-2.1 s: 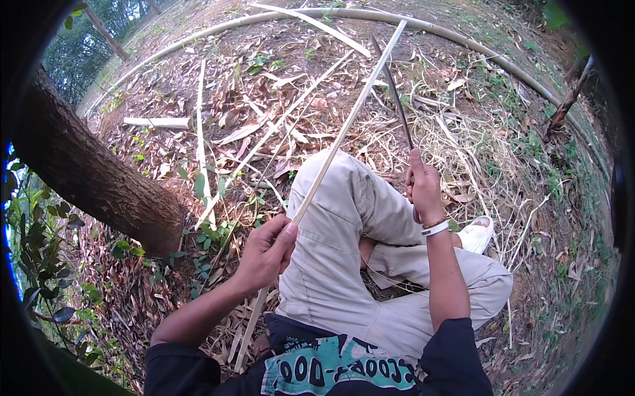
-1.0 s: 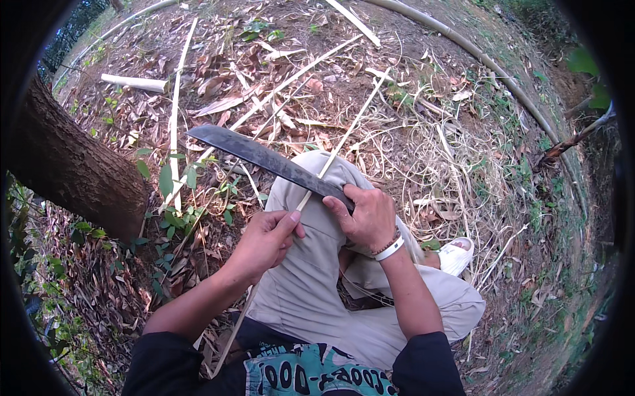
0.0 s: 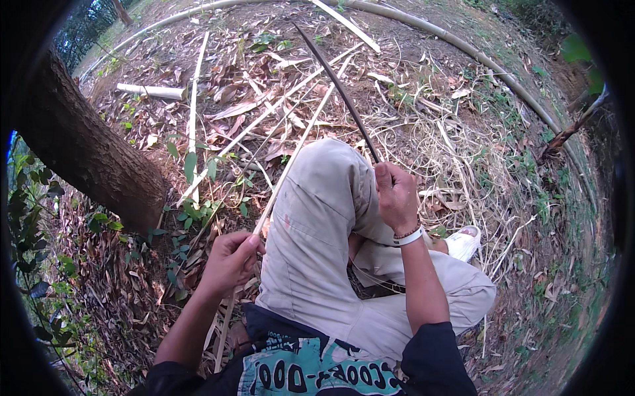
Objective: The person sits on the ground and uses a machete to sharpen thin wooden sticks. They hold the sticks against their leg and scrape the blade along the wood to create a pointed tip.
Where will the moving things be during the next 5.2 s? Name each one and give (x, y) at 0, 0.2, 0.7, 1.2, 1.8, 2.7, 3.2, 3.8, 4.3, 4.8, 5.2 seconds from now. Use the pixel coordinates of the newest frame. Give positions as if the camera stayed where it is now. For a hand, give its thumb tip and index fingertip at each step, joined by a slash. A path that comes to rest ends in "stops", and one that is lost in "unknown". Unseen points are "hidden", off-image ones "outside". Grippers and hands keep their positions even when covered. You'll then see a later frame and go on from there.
machete with wooden handle: (352, 114) (326, 126) (293, 163) (308, 136) (370, 114) (295, 160) (302, 141) (365, 104) (300, 155) (291, 154) (318, 129)
long thin bamboo strip: (266, 213) (316, 175) (312, 185) (256, 276) (214, 243) (315, 184) (270, 268) (267, 241) (311, 176) (282, 227) (210, 319)
left hand: (254, 240)/(261, 256) (317, 182)/(315, 202) (317, 188)/(311, 205) (245, 292)/(242, 306) (202, 262)/(216, 283) (314, 182)/(308, 210) (263, 282)/(257, 300) (259, 260)/(252, 275) (315, 177)/(312, 182) (282, 237)/(273, 251) (206, 334)/(202, 342)
right hand: (372, 164)/(378, 184) (361, 168)/(375, 186) (325, 187)/(353, 195) (336, 172)/(361, 189) (382, 155)/(381, 183) (324, 184)/(354, 199) (332, 175)/(355, 191) (376, 153)/(374, 176) (330, 183)/(353, 193) (324, 184)/(353, 197) (343, 166)/(358, 186)

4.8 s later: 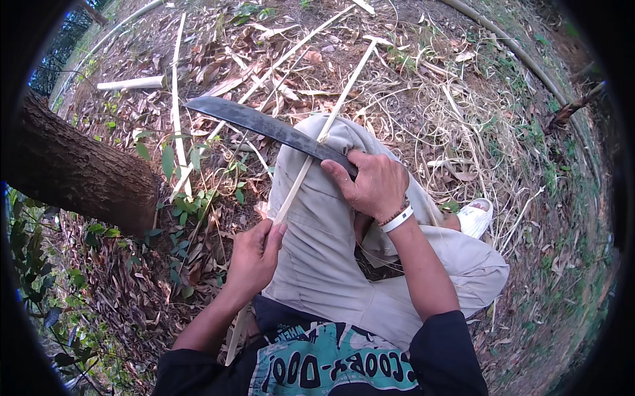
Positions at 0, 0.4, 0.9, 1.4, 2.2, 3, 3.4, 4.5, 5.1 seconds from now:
machete with wooden handle: (284, 134) (312, 102) (329, 91) (284, 127) (291, 115) (294, 125) (277, 136) (348, 85) (361, 100)
long thin bamboo strip: (281, 217) (219, 315) (316, 170) (315, 167) (216, 320) (317, 157) (299, 174) (201, 247) (181, 228)
left hand: (282, 228)/(274, 243) (216, 331)/(214, 339) (316, 169)/(310, 201) (314, 173)/(311, 200) (202, 337)/(201, 351) (321, 159)/(309, 183) (301, 184)/(293, 201) (200, 267)/(201, 283) (188, 242)/(197, 255)
right hand: (324, 165)/(357, 176) (344, 143)/(363, 162) (370, 147)/(382, 167) (327, 162)/(357, 175) (336, 151)/(361, 168) (337, 157)/(364, 172) (321, 165)/(355, 176) (381, 134)/(387, 165) (389, 154)/(388, 171)

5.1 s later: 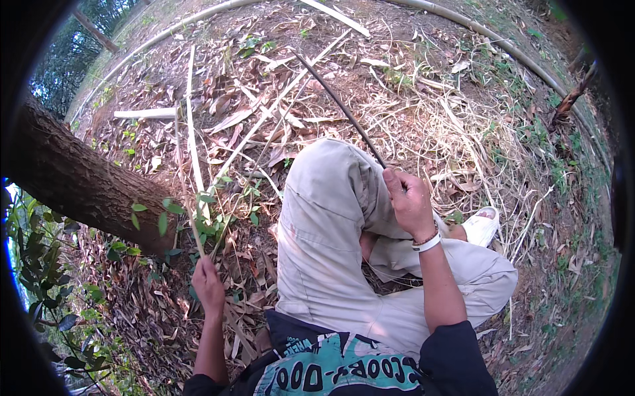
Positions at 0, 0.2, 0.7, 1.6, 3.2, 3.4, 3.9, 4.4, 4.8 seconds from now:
machete with wooden handle: (355, 124) (358, 120) (366, 122) (292, 152) (378, 120) (375, 123) (354, 139) (323, 148) (298, 152)
long thin bamboo strip: (199, 247) (183, 322) (242, 273) (310, 193) (262, 286) (263, 281) (271, 264) (285, 226) (318, 180)
left hand: (207, 261)/(215, 272) (197, 338)/(201, 343) (247, 291)/(243, 299) (310, 206)/(301, 214) (256, 305)/(251, 318) (252, 296)/(245, 318) (250, 269)/(246, 300) (278, 230)/(286, 250) (324, 177)/(318, 189)
right hand: (383, 172)/(387, 188) (386, 169)/(387, 184) (393, 176)/(393, 194) (327, 179)/(355, 191) (403, 159)/(403, 192) (398, 160)/(398, 192) (382, 179)/(389, 202) (359, 183)/(371, 197) (330, 176)/(357, 187)

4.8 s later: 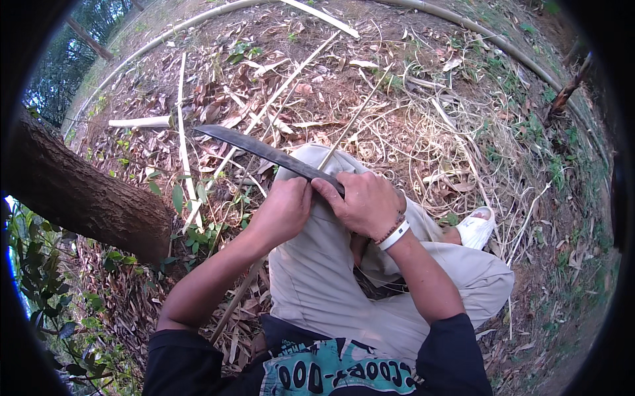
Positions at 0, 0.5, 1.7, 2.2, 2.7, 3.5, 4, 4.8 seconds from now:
machete with wooden handle: (285, 160) (297, 142) (289, 151) (324, 117) (292, 157) (287, 155) (335, 116) (286, 186)
long thin bamboo strip: (306, 188) (294, 235) (280, 270) (245, 292) (308, 191) (268, 277) (230, 337) (294, 212)
left hand: (311, 184)/(306, 196) (289, 250)/(281, 253) (278, 285)/(274, 287) (250, 305)/(246, 307) (300, 212)/(296, 209) (266, 293)/(260, 297) (228, 352)/(225, 355) (297, 221)/(289, 232)
right hand: (316, 184)/(345, 194) (322, 180)/(345, 192) (323, 190)/(355, 200) (354, 158)/(372, 187) (325, 187)/(351, 200) (325, 186)/(351, 195) (359, 150)/(370, 184) (324, 209)/(354, 217)

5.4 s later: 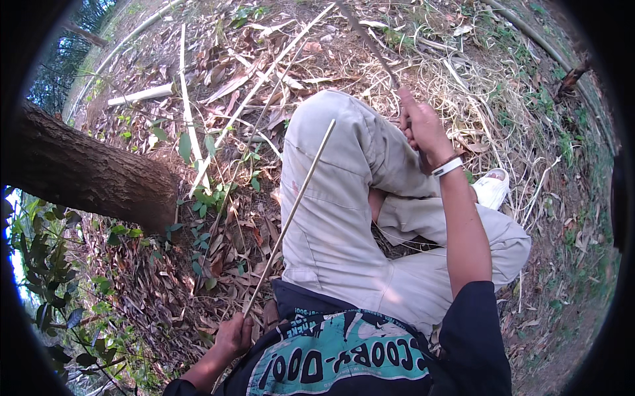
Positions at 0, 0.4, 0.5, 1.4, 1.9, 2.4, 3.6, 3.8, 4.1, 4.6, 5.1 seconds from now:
machete with wooden handle: (385, 65) (468, 116) (460, 122) (446, 125) (470, 112) (459, 94) (482, 77) (499, 98) (461, 114) (452, 135) (438, 70)
long thin bamboo strip: (250, 305) (284, 209) (287, 195) (353, 129) (391, 128) (386, 176) (339, 139) (329, 135) (333, 133) (329, 134) (333, 138)
left hand: (251, 318)/(248, 320) (279, 226)/(285, 247) (283, 212)/(289, 233) (355, 135)/(340, 144) (389, 135)/(381, 147) (377, 184)/(372, 197) (335, 145)/(336, 159) (329, 144)/(326, 153) (330, 147)/(328, 150) (329, 147)/(332, 151) (325, 145)/(333, 157)
right hand: (405, 89)/(407, 126) (461, 122)/(452, 125) (451, 128)/(442, 127) (450, 162)/(458, 125) (476, 127)/(467, 113) (494, 106)/(458, 98) (488, 124)/(473, 142) (500, 116)/(486, 137) (458, 135)/(459, 150) (446, 141)/(454, 149) (447, 123)/(443, 138)

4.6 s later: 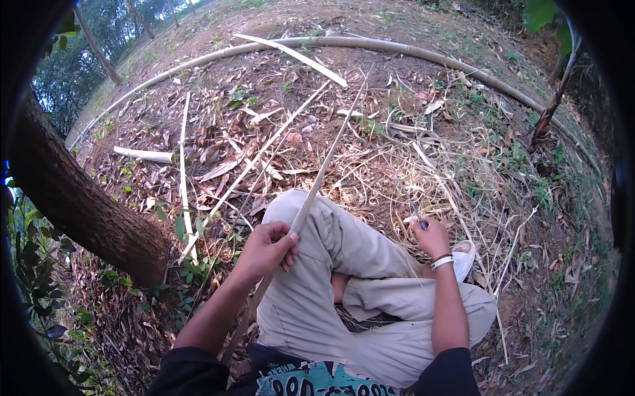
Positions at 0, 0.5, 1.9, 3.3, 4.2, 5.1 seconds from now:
machete with wooden handle: (419, 216) (397, 161) (420, 201) (422, 207) (400, 176) (444, 176)
long thin bamboo strip: (297, 226) (298, 230) (307, 219) (297, 217) (523, 243) (439, 169)
left hand: (296, 236)/(299, 240) (292, 235)/(299, 246) (304, 226)/(305, 239) (296, 225)/(292, 220) (509, 248)/(506, 244) (414, 141)/(434, 139)
right hand: (412, 223)/(421, 229) (403, 210)/(403, 222) (428, 222)/(439, 213) (421, 220)/(428, 221) (410, 230)/(412, 220) (441, 201)/(438, 210)

